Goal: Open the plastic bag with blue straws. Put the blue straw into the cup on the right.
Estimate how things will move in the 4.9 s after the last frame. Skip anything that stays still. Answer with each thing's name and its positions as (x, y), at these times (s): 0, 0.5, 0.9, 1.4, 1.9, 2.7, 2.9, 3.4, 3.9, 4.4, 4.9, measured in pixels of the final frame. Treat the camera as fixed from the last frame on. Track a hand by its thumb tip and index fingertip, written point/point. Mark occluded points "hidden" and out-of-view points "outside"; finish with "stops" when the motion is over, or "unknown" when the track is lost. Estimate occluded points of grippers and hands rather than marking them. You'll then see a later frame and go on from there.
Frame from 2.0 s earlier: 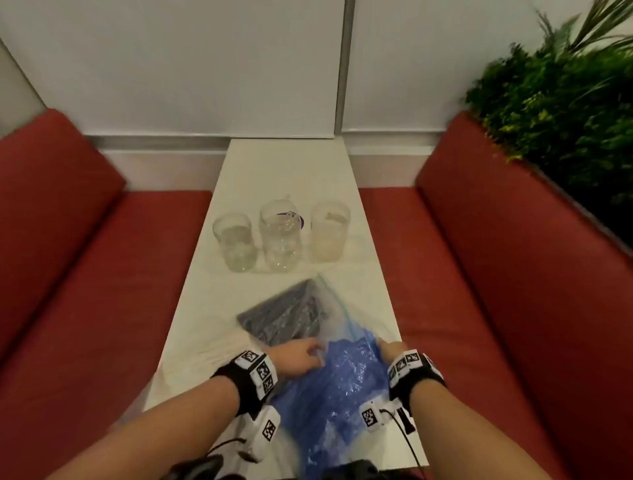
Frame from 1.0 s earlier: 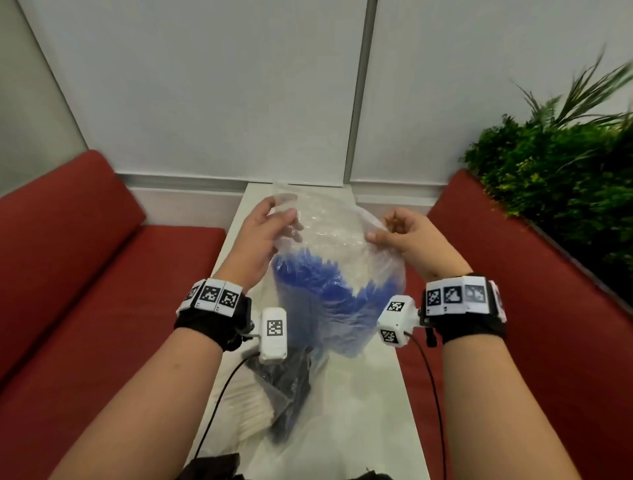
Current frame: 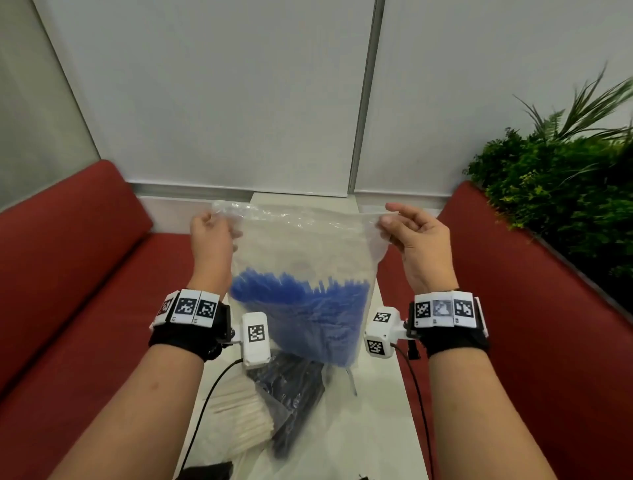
clear plastic bag of blue straws: (305, 287) (313, 293) (300, 295) (292, 286) (291, 297) (286, 335) (281, 346) (281, 341) (281, 337) (286, 343) (288, 347)
left hand: (224, 220)/(224, 212) (276, 211)/(272, 207) (284, 214)/(286, 214) (210, 202)/(212, 200) (258, 199)/(244, 197) (293, 281)/(287, 275) (267, 341)/(258, 344) (272, 318)/(278, 317) (252, 324)/(259, 322) (273, 286)/(276, 310) (266, 302)/(262, 324)
right hand: (382, 223)/(387, 210) (370, 205)/(374, 187) (291, 203)/(289, 212) (396, 234)/(396, 239) (312, 239)/(309, 246) (311, 276)/(312, 295) (323, 289)/(316, 295) (274, 316)/(290, 267) (327, 314)/(321, 277) (303, 299)/(287, 291) (296, 336)/(301, 296)

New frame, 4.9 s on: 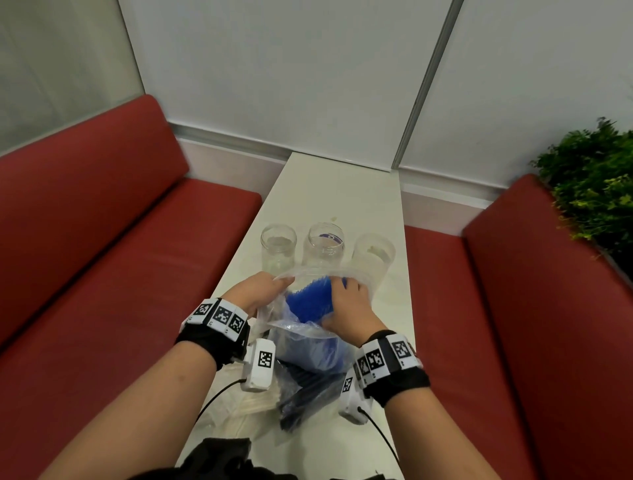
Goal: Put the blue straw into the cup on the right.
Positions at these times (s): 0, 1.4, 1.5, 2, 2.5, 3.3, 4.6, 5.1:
clear plastic bag of blue straws: (310, 325) (306, 336) (304, 338) (304, 333) (314, 328) (314, 318) (322, 314) (322, 314)
small bunch of blue straws: hidden hidden hidden hidden hidden (347, 279) (397, 202) (367, 255)
left hand: (293, 275)/(286, 295) (303, 280)/(291, 298) (300, 283)/(285, 299) (283, 269)/(286, 270) (280, 269)/(291, 275) (291, 255)/(298, 263) (306, 256)/(307, 260) (303, 257)/(305, 262)
right hand: (320, 316)/(331, 275) (296, 338)/(313, 289) (295, 336)/(317, 286) (312, 312)/(313, 293) (330, 290)/(334, 279) (337, 269)/(333, 259) (408, 180)/(405, 178) (370, 222)/(386, 222)

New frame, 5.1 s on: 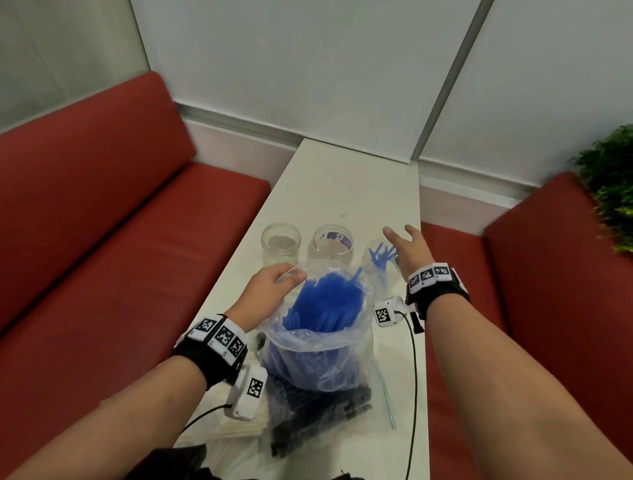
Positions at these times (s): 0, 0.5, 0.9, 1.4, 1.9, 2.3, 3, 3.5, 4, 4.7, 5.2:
clear plastic bag of blue straws: (321, 336) (320, 342) (310, 346) (316, 354) (315, 349) (315, 340) (318, 330) (318, 335) (314, 350) (297, 352) (295, 351)
bunch of blue straws: hidden hidden hidden (350, 310) (351, 290) (455, 163) (374, 262) stops
left hand: (304, 270)/(306, 274) (303, 263)/(299, 279) (300, 272)/(294, 285) (300, 267)/(297, 276) (297, 268)/(292, 277) (296, 264)/(293, 274) (300, 263)/(294, 273) (302, 266)/(292, 281) (314, 288)/(300, 254) (276, 281)/(277, 296) (285, 277)/(284, 274)
right hand: (384, 229)/(402, 228) (350, 316)/(359, 310) (309, 321)/(320, 312) (338, 307)/(341, 295) (345, 276)/(342, 274) (486, 111)/(494, 99) (387, 229)/(396, 220) (396, 223)/(396, 211) (336, 304)/(354, 322) (278, 366)/(319, 300) (300, 327)/(307, 309)

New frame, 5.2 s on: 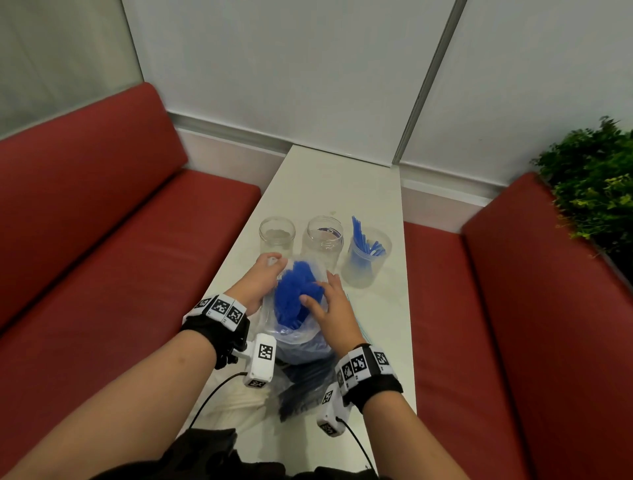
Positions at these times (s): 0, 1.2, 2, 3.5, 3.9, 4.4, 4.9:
clear plastic bag of blue straws: (297, 320) (312, 314) (313, 306) (307, 329) (303, 324) (299, 324) (309, 323)
bunch of blue straws: hidden (400, 174) (369, 237) hidden hidden hidden hidden
bunch of blue straws: hidden hidden hidden hidden hidden (320, 303) (340, 285)
left hand: (285, 256)/(284, 255) (299, 251)/(299, 246) (299, 249)/(300, 246) (311, 270)/(311, 279) (304, 257)/(297, 266) (287, 267)/(293, 273) (291, 265)/(298, 269)
right hand: (301, 296)/(306, 283) (412, 131)/(416, 123) (376, 208)/(382, 200) (308, 330)/(313, 287) (307, 322)/(315, 293) (311, 312)/(314, 301) (333, 281)/(329, 277)

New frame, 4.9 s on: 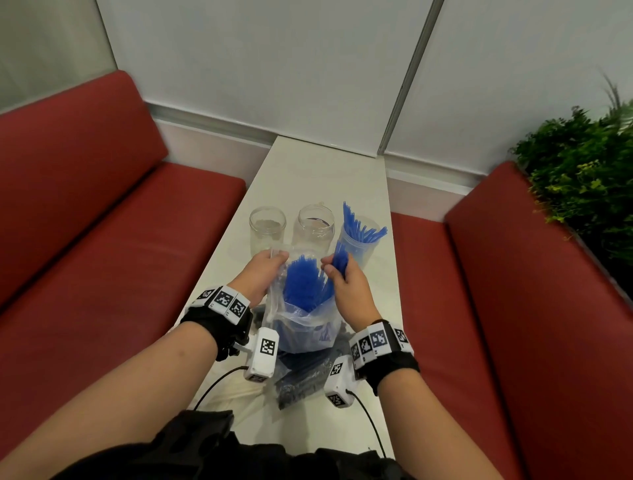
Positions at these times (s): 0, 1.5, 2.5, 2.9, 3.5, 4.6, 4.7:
bunch of blue straws: hidden hidden hidden hidden (338, 267) (413, 122) (393, 152)
left hand: (286, 252)/(292, 257) (291, 243)/(297, 249) (287, 246)/(279, 253) (294, 252)/(289, 257) (296, 251)/(293, 257) (290, 246)/(288, 253) (291, 246)/(289, 254)
right hand: (329, 266)/(325, 262) (374, 193)/(378, 181) (322, 281)/(326, 249) (308, 305)/(321, 273) (327, 262)/(331, 256) (417, 106)/(420, 98) (395, 135)/(397, 131)

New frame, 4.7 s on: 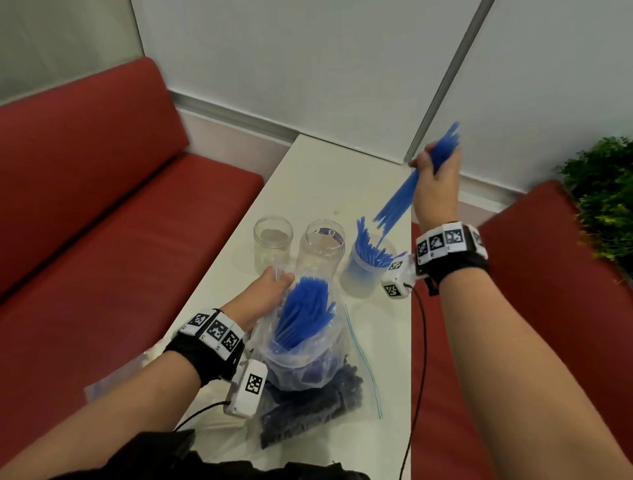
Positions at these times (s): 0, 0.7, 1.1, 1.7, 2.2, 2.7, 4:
clear plastic bag of blue straws: (302, 336) (299, 335) (300, 335) (301, 334) (294, 357) (297, 355) (301, 350)
bunch of blue straws: (416, 180) (365, 242) hidden hidden hidden hidden hidden
left hand: (291, 270)/(288, 276) (292, 270)/(290, 280) (291, 272)/(289, 283) (295, 271)/(293, 285) (294, 290)/(295, 300) (291, 292)/(294, 305) (286, 287)/(287, 295)
right hand: (422, 157)/(424, 152) (381, 187)/(380, 177) (358, 215)/(368, 196) (335, 226)/(331, 218) (283, 326)/(294, 294) (293, 303)/(314, 275) (325, 268)/(317, 246)

